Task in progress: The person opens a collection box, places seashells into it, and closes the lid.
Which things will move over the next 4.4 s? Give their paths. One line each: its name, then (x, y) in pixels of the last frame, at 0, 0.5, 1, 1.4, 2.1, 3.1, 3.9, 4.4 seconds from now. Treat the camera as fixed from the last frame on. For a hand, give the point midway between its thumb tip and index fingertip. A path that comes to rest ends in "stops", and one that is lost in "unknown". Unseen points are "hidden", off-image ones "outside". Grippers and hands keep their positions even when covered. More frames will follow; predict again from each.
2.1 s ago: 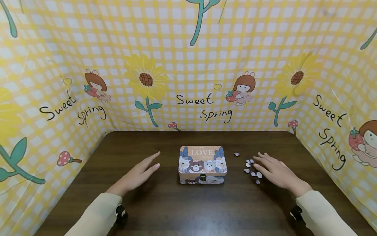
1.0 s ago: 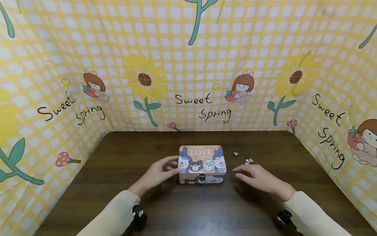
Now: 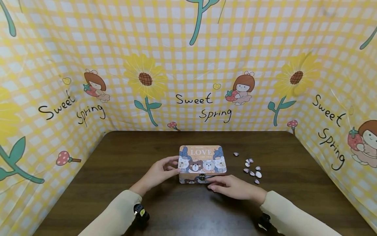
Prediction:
right hand: (202, 182) (200, 182) (197, 181) (196, 181) (197, 180) (198, 176) (210, 168) (220, 160)

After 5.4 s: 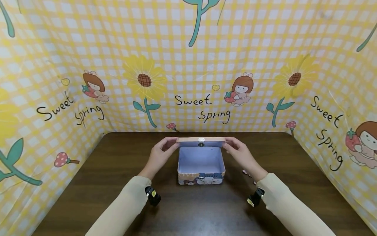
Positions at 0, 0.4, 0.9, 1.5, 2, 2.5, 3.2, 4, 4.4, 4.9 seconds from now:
left hand: (172, 142) (172, 137) (173, 133) (175, 133) (175, 134) (175, 137) (176, 141) (174, 157) (174, 161) (174, 162)
right hand: (216, 141) (216, 136) (215, 133) (213, 134) (211, 135) (210, 139) (211, 141) (215, 141) (216, 142) (224, 146)

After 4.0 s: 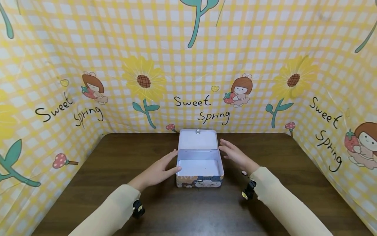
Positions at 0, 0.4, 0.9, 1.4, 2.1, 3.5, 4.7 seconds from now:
small white-purple seashell: hidden hidden hidden (249, 163) (249, 163) (250, 163) (246, 153)
right hand: (214, 142) (215, 143) (223, 147) (232, 151) (241, 158) (240, 163) (237, 152)

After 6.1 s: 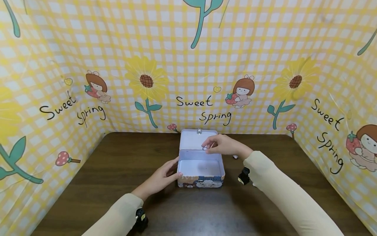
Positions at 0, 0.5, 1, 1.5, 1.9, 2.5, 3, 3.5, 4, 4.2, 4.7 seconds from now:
small white-purple seashell: (205, 148) (196, 153) (193, 158) (192, 161) (191, 163) (200, 171) stops
right hand: (198, 149) (190, 154) (187, 159) (185, 162) (185, 164) (187, 162) (194, 156) (203, 151) (217, 148) (222, 148) (228, 151)

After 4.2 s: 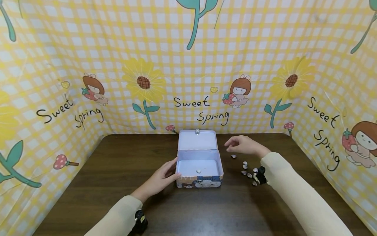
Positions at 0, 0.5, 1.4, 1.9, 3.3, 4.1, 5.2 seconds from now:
small purple seashell: (233, 156) (233, 156) (233, 156) (233, 156) (234, 153) (229, 149) (208, 157)
right hand: (219, 148) (226, 150) (225, 156) (225, 157) (226, 153) (221, 150) (201, 158)

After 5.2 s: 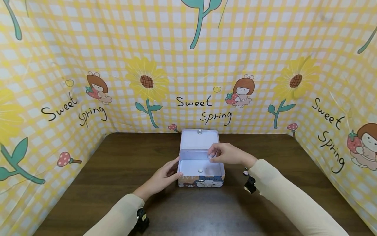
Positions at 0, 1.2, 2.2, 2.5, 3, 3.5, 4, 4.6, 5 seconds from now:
small purple seashell: (210, 157) (208, 164) (208, 170) stops
right hand: (203, 158) (202, 164) (204, 161) (208, 160) (217, 158) (230, 160) (238, 160) stops

